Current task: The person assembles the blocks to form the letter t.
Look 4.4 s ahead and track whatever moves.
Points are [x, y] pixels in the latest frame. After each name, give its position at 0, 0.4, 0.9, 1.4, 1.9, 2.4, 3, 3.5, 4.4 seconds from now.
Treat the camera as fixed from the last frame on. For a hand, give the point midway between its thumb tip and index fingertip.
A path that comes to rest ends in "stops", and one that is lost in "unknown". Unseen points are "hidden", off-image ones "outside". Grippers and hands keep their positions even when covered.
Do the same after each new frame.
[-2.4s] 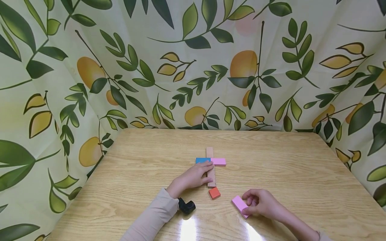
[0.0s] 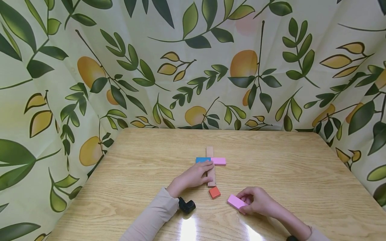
pink rectangular block: [238, 204] [237, 203] [236, 202] [235, 202] [234, 201] [234, 200] stops
right hand: [241, 209] [240, 208] [239, 207] [238, 207] [238, 205] [236, 205] stops

